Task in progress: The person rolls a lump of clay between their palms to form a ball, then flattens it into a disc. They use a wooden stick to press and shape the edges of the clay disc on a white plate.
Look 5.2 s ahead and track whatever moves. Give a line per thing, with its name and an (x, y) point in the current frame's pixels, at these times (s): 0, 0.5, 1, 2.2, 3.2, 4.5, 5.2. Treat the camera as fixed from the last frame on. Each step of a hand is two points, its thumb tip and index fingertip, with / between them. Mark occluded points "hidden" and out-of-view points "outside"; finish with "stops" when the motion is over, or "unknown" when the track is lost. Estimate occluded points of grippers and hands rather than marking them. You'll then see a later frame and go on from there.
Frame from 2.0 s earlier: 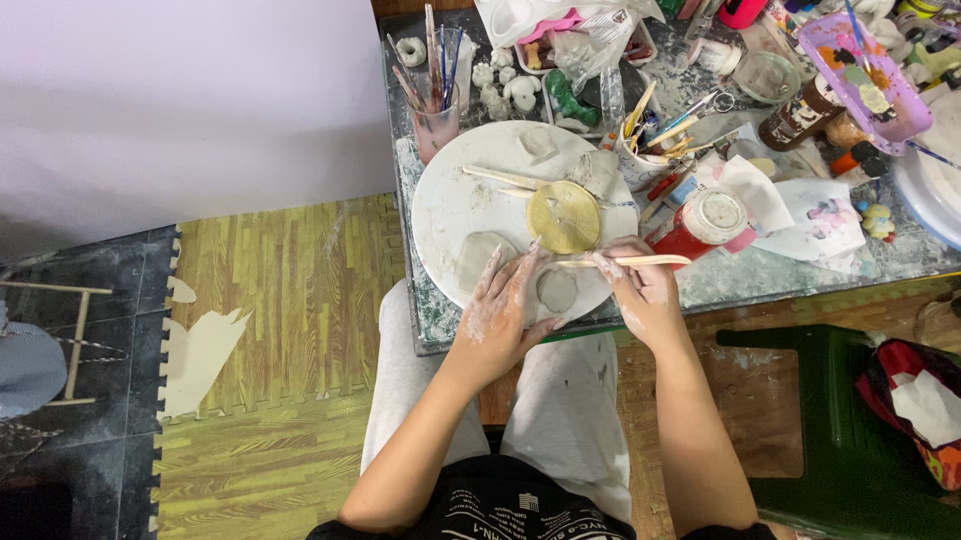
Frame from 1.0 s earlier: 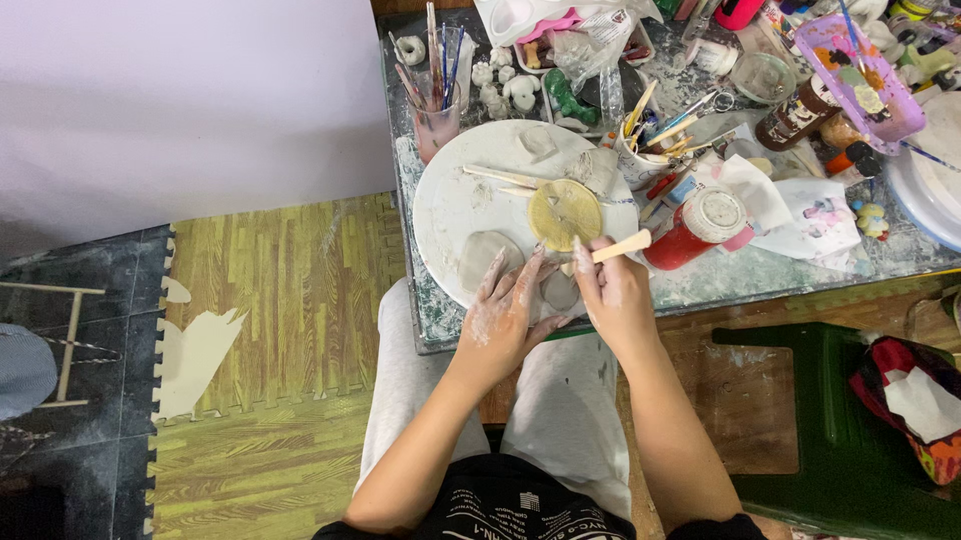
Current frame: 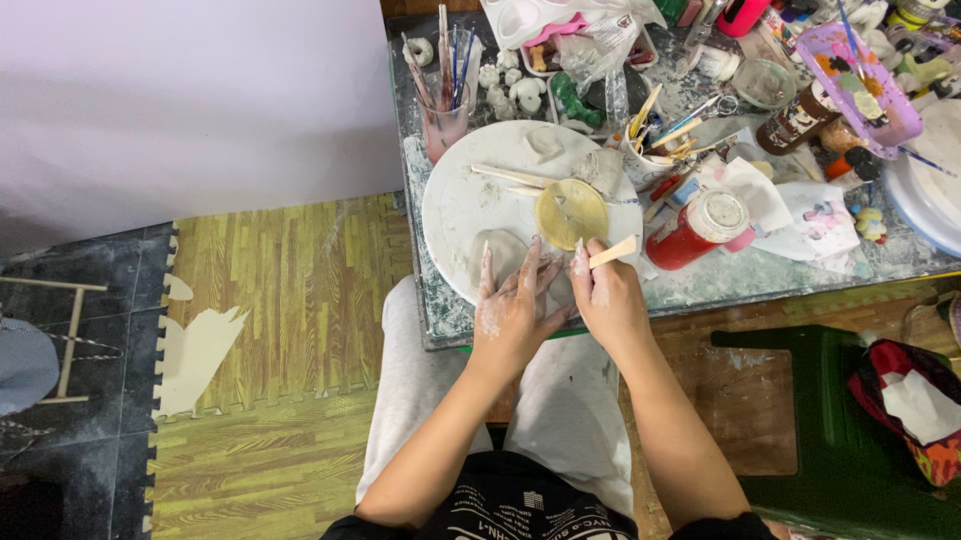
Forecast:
wooden modeling knife: (604, 256) (636, 251) (631, 251) (640, 260) (697, 281) (635, 288) (631, 290)
left hand: (571, 313)/(533, 239) (571, 309)/(541, 243) (570, 311)/(545, 247) (570, 310)/(556, 256) (571, 325)/(550, 257) (581, 329)/(556, 261) (581, 327)/(556, 261)
right hand: (576, 254)/(581, 259) (597, 246)/(590, 257) (598, 247)/(595, 259) (590, 255)/(600, 270) (669, 255)/(658, 265) (590, 278)/(596, 285) (588, 276)/(594, 283)

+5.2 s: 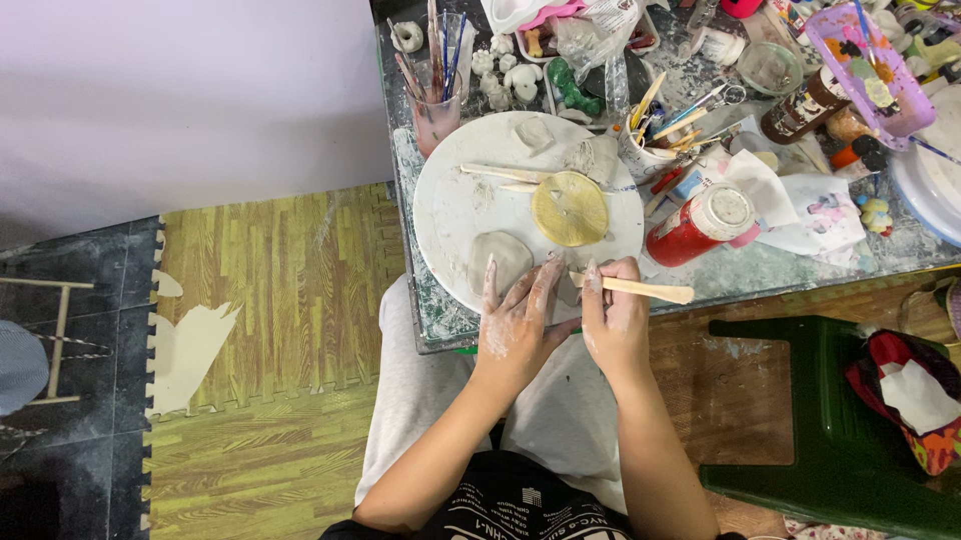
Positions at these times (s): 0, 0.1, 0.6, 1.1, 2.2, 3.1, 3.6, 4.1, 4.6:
wooden modeling knife: (631, 287) (626, 289) (633, 280) (621, 276) (608, 263) (668, 292) (801, 278) (761, 109) (828, 86)
flat wooden spatula tool: (646, 100) (646, 100) (646, 100) (646, 100) (646, 100) (646, 100) (646, 100) (640, 94) (652, 61)
wooden-handled wire loop tool: (689, 117) (689, 117) (689, 117) (689, 117) (689, 117) (689, 117) (689, 117) (699, 100) (733, 88)
left hand: (579, 325)/(553, 258) (577, 327)/(553, 258) (579, 325)/(554, 257) (586, 324)/(556, 254) (581, 322)/(543, 248) (577, 325)/(535, 249) (598, 209)/(604, 174) (658, 62)/(662, 56) (660, 7)/outside
right hand: (586, 273)/(592, 279) (585, 274)/(592, 281) (588, 268)/(596, 276) (585, 261)/(589, 274) (566, 259)/(580, 266) (616, 257)/(620, 274) (783, 224)/(768, 209) (717, 85)/(749, 95) (781, 64)/(815, 81)

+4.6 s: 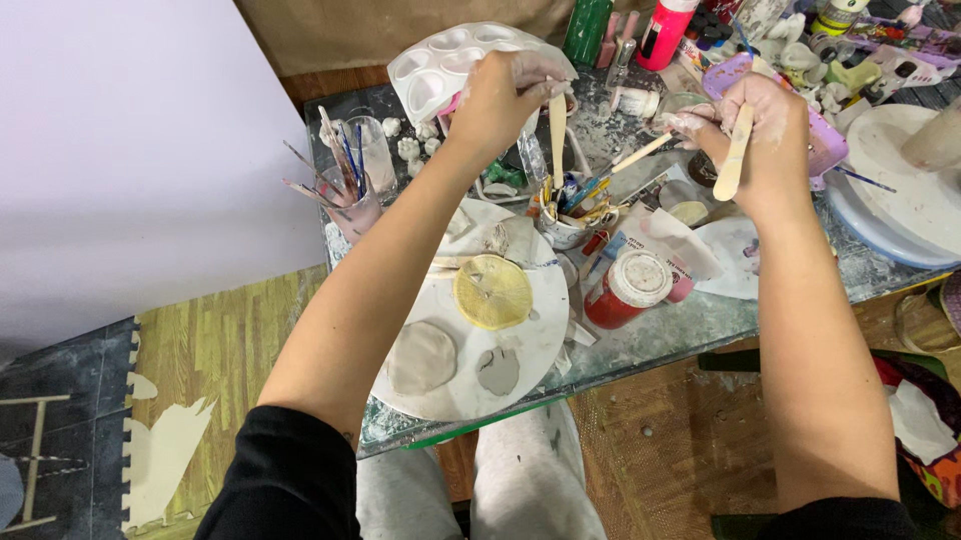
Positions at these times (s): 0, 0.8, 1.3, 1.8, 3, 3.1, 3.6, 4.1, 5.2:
wooden modeling knife: (740, 135) (723, 134) (674, 157) (669, 155) (655, 157) (657, 153) (796, 177) (635, 331) (581, 322)
flat wooden spatula tool: (557, 138) hidden hidden hidden hidden hidden (560, 176) stops
wooden-handled wire loop tool: (640, 154) (646, 155) (615, 175) (615, 171) (611, 170) (611, 172) (640, 177) stops
left hand: (562, 83)/(566, 74) (604, 216)/(595, 196) (579, 202)/(575, 190) (581, 202)/(578, 176) (589, 182)/(581, 172) (591, 181)/(581, 170) (488, 287)/(486, 252) (498, 386)/(498, 353) (520, 377)/(509, 340)
right hand: (692, 119)/(726, 133) (676, 126)/(718, 130) (647, 141)/(670, 145) (636, 142)/(657, 139) (628, 139)/(645, 140) (629, 138)/(646, 136) (779, 138)/(788, 141) (586, 326)/(581, 326) (544, 332)/(547, 333)

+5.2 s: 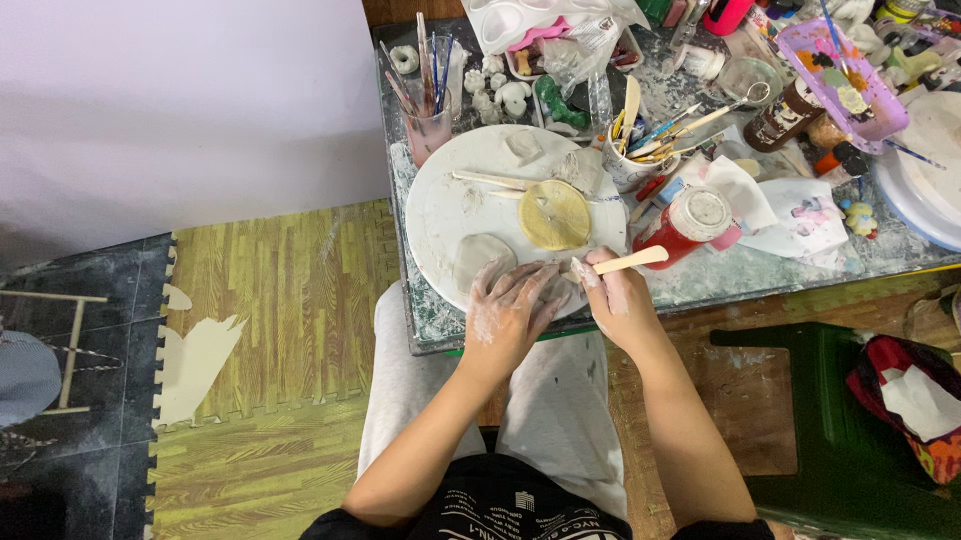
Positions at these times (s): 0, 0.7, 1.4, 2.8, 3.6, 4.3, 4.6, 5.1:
wooden modeling knife: (620, 262) (623, 275) (635, 271) (575, 254) (600, 230) (634, 255) (697, 263) (640, 305)
left hand: (559, 304)/(554, 266) (557, 305)/(556, 267) (538, 295)/(548, 260) (508, 289)/(517, 247) (521, 287)/(523, 248) (540, 269)/(548, 259) (458, 206)/(461, 175) (549, 325)/(548, 274)
right hand: (583, 268)/(585, 271) (587, 277)/(586, 277) (599, 279)/(596, 277) (554, 274)/(551, 269) (573, 253)/(561, 239) (601, 257)/(607, 255) (670, 254)/(666, 254) (609, 297)/(609, 283)

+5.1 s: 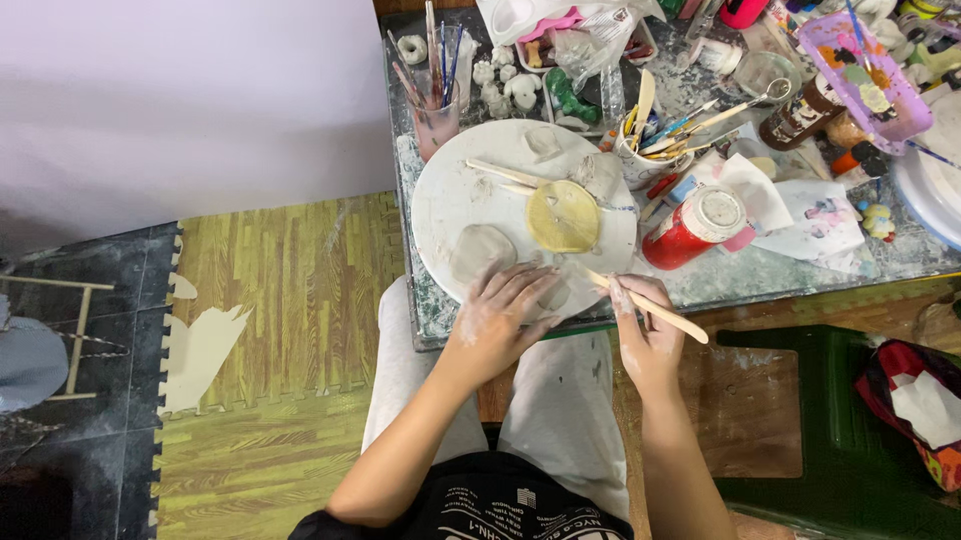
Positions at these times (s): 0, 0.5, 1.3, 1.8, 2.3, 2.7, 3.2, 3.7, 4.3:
wooden modeling knife: (647, 305) (666, 327) (630, 325) (635, 308) (628, 288) (623, 256) (617, 276) (604, 309) (601, 328)
small gray clay disc: (551, 293) (553, 291) (566, 299) (568, 297) (570, 301) (570, 296) (567, 298) stops
left hand: (554, 323)/(555, 272) (558, 325)/(556, 263) (570, 340)/(556, 280) (575, 336)/(549, 276) (580, 338)/(547, 274) (577, 338)/(548, 274) (576, 337)/(549, 274) (578, 348)/(548, 275) (572, 344)/(543, 274)
right hand: (616, 296)/(616, 282) (638, 314)/(640, 300) (593, 307)/(602, 309) (598, 291)/(609, 298) (594, 277)/(604, 287) (590, 262)/(602, 271) (588, 270)/(596, 281) (578, 289)/(590, 300) (576, 305)/(585, 318)

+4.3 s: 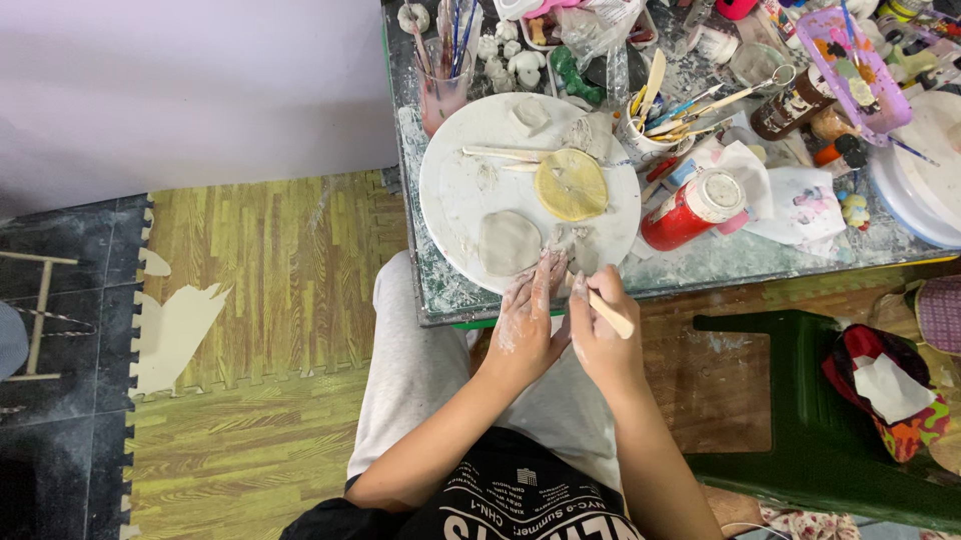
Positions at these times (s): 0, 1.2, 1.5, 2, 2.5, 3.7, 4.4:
wooden modeling knife: (601, 306) (613, 306) (609, 311) (584, 316) (581, 319) (606, 305) (585, 329)
left hand: (569, 322)/(545, 253) (570, 325)/(558, 271) (571, 327)/(550, 267) (553, 324)/(531, 261) (553, 322)/(524, 263) stops
right hand: (577, 284)/(585, 296) (594, 286)/(593, 281) (586, 293)/(593, 289) (565, 305)/(576, 297) (558, 307)/(575, 301) (571, 280)/(580, 271) (558, 310)/(572, 310)

